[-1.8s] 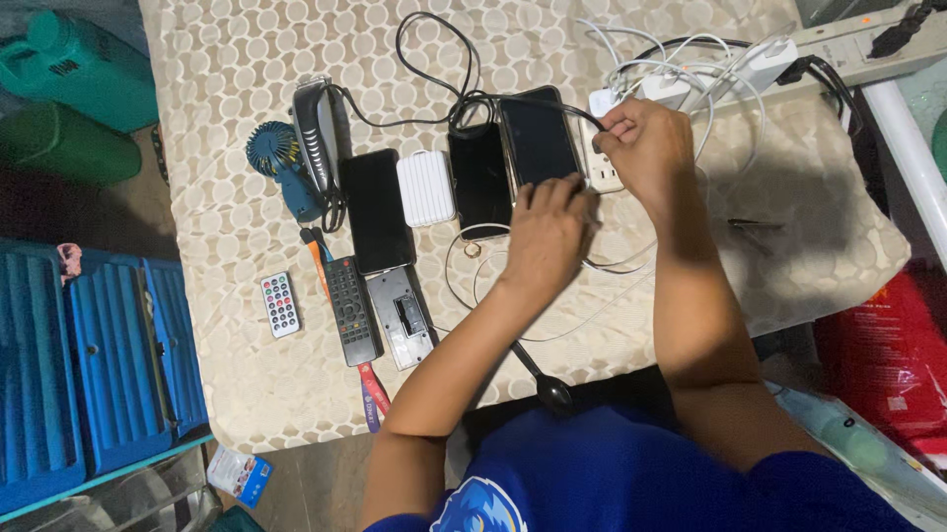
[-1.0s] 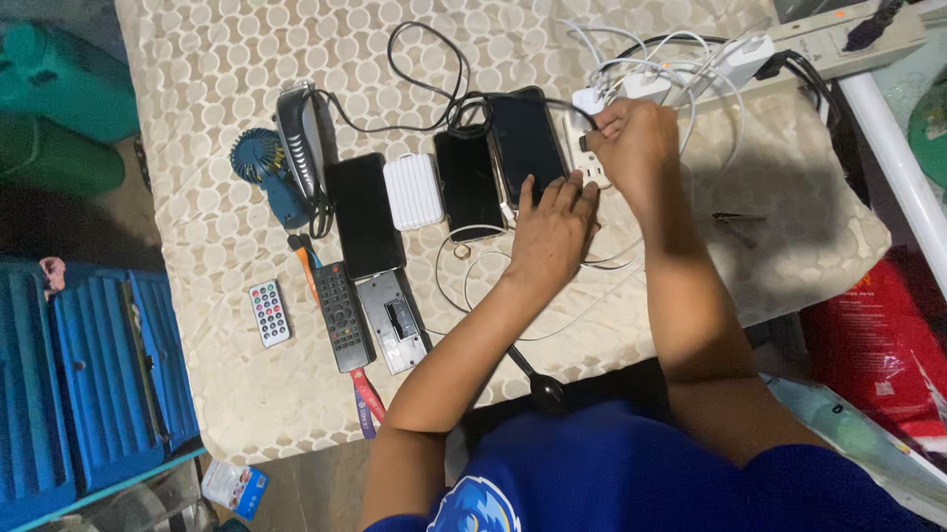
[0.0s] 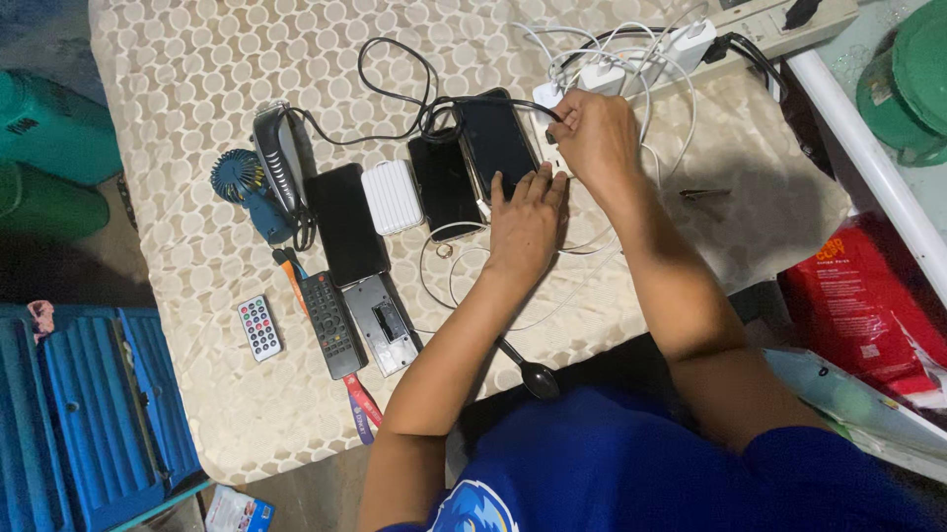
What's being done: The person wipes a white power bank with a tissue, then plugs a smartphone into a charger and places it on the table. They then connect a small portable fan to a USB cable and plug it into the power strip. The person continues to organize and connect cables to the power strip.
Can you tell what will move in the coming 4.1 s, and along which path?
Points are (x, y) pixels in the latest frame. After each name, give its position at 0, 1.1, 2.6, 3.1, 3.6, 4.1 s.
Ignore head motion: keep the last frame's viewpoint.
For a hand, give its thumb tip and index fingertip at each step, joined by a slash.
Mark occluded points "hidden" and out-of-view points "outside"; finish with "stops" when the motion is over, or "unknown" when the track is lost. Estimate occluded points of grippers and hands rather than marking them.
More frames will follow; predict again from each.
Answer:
gray rectangular plastic device: (382, 324) (382, 324) (382, 324) (382, 324) (382, 324) (370, 305)
black power plug with cord: (555, 130) (552, 140) (550, 123) (551, 126) (543, 122) (532, 130)
left hand: (561, 210)/(559, 172) (554, 206)/(554, 176) (555, 208)/(567, 165) (556, 204)/(565, 167) (521, 239)/(516, 191) (403, 321)/(332, 283)
right hand: (552, 125)/(557, 119) (551, 141)/(555, 134) (550, 130)/(554, 117) (552, 128)/(556, 116) (544, 128)/(547, 95) (435, 275)/(433, 264)

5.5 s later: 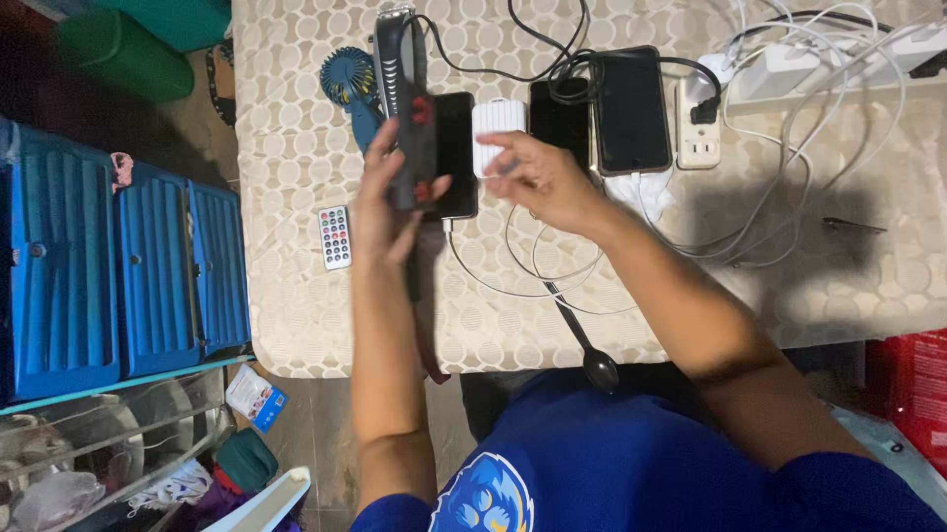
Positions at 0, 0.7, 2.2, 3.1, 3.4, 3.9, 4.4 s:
blue handheld fan with lanyard: (354, 92) (350, 102) (509, 69) (600, 43) (623, 44) (565, 64) (546, 79)
gray rectangular plastic device: (416, 151) (499, 110) (524, 261) stops
black remote control: (412, 242) (412, 242) (412, 242) (412, 242) (428, 223) (401, 217) hidden
left hand: (399, 162)/(391, 125) (377, 137)/(340, 123) (534, 164)/(489, 91) (530, 214)/(527, 171) (450, 219)/(433, 196) (394, 223)/(378, 182) (408, 192)/(394, 160)
right hand: (490, 187)/(480, 142) (521, 158)/(530, 82) (547, 145)/(540, 97) (591, 106)/(590, 52) (636, 72)/(614, 42) (550, 152)/(554, 83) (556, 138)/(542, 93)

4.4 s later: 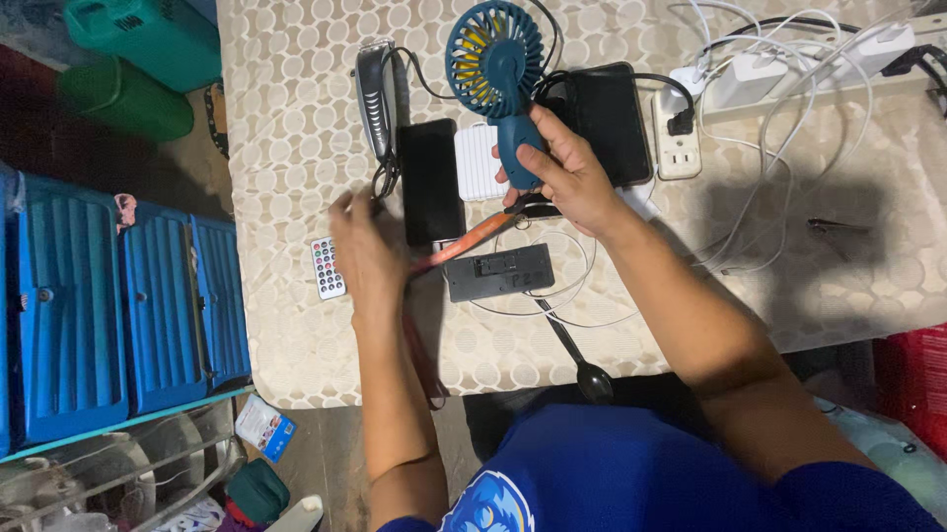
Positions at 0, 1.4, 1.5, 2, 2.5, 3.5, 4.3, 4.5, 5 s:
blue handheld fan with lanyard: (505, 95) (456, 100) (455, 100) (457, 102) (454, 106) (373, 121) (410, 120) (420, 123) (452, 125)
white USB cable: hidden hidden hidden hidden hidden (601, 223) (574, 201) (550, 175) (496, 172)
left hand: (387, 210)/(372, 180) (482, 165)/(463, 116) (481, 165)/(463, 116) (475, 162)/(468, 120) (471, 162)/(464, 120) (373, 147)/(398, 98) (397, 143)/(421, 119) (402, 144)/(429, 133) (433, 145)/(466, 136)
right hand: (521, 150)/(506, 108) (511, 164)/(492, 116) (511, 163)/(491, 116) (519, 160)/(496, 117) (518, 161)/(494, 121) (575, 91)/(571, 81) (587, 198)/(571, 182) (548, 188)/(553, 165) (507, 179)/(502, 163)

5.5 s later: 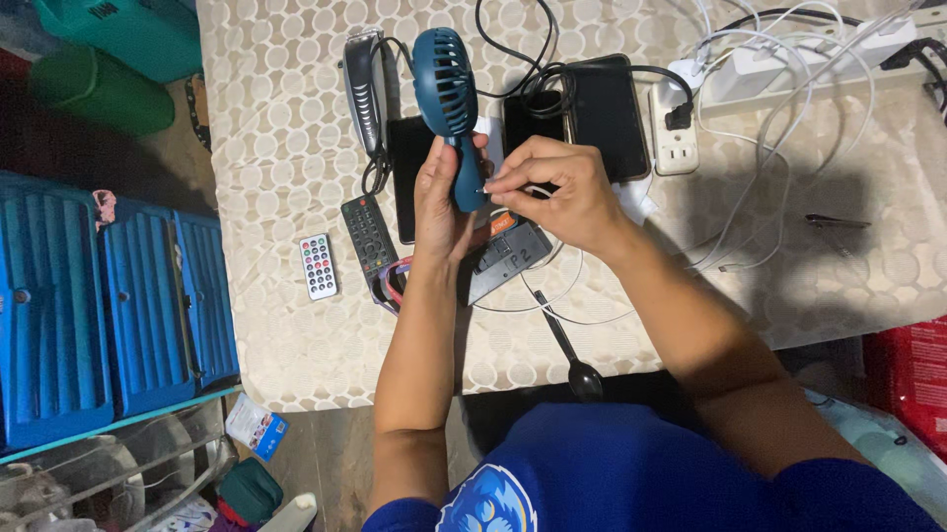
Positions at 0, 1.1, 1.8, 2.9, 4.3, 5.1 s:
blue handheld fan with lanyard: (454, 121) (477, 124) (489, 124) (492, 121) (482, 110) (515, 102)
white USB cable: (491, 189) (502, 170) (508, 168) (516, 164) (514, 148) (574, 217)
left hand: (445, 147)/(467, 125) (469, 158)/(478, 119) (491, 164)/(466, 104) (511, 170)/(458, 99) (508, 170)/(469, 118) (530, 186)/(490, 118)
right hand: (496, 197)/(492, 184) (505, 176)/(507, 167) (513, 168)/(509, 160) (511, 165)/(523, 145) (514, 151)/(507, 138) (527, 145)/(511, 123)

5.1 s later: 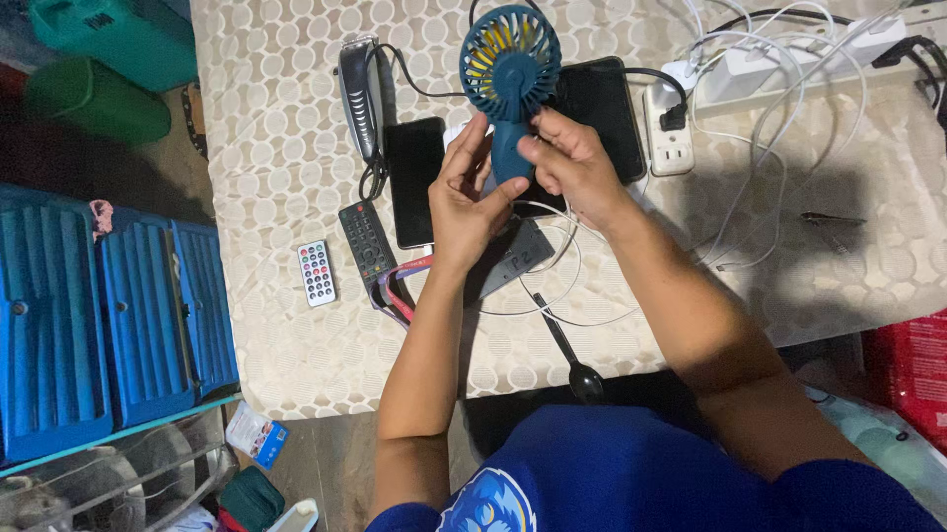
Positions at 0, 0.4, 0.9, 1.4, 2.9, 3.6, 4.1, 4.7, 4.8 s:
blue handheld fan with lanyard: (509, 100) (526, 94) (526, 96) (452, 90) (418, 101) (352, 102) (437, 101) (463, 104) (466, 106)
white tissue: (638, 194) hidden hidden hidden (621, 205) (643, 132) (504, 155) (495, 165) (497, 167)
white USB cable: (570, 214) (572, 216) (572, 217) (604, 228) (604, 228) (604, 228) hidden hidden hidden
left hand: (526, 185)/(484, 117) (526, 190)/(503, 123) (512, 174)/(502, 124) (472, 154)/(455, 112) (399, 145)/(420, 124) (352, 150)/(358, 118) (424, 150)/(431, 125) (455, 153)/(457, 122) (458, 153)/(458, 122)
right hand: (522, 143)/(505, 122) (539, 128)/(529, 124) (531, 132)/(525, 124) (531, 141)/(507, 115) (641, 196)/(650, 191) (650, 116)/(661, 87) (525, 150)/(515, 140) (501, 190)/(482, 176) (504, 195)/(483, 177)

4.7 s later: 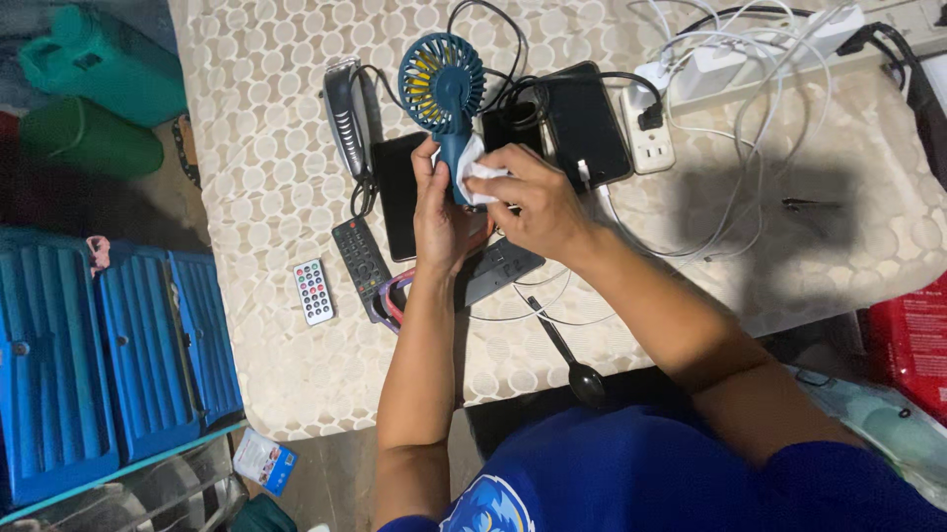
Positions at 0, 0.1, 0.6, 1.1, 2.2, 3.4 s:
blue handheld fan with lanyard: (447, 117) (450, 118) (471, 117) (483, 121) (454, 125) (467, 205)
white tissue: (479, 171) (481, 173) (499, 163) (510, 157) (501, 196) (438, 272)
white USB cable: hidden hidden hidden hidden (714, 159) (662, 147)
left hand: (441, 164)/(442, 135) (445, 164)/(443, 135) (461, 163)/(464, 137) (471, 170)/(476, 145) (485, 183)/(454, 149) (442, 268)/(459, 223)
right hand: (488, 196)/(469, 183) (491, 200)/(469, 185) (510, 193)/(494, 173) (525, 183)/(506, 166) (687, 159)/(731, 110) (718, 145)/(725, 90)

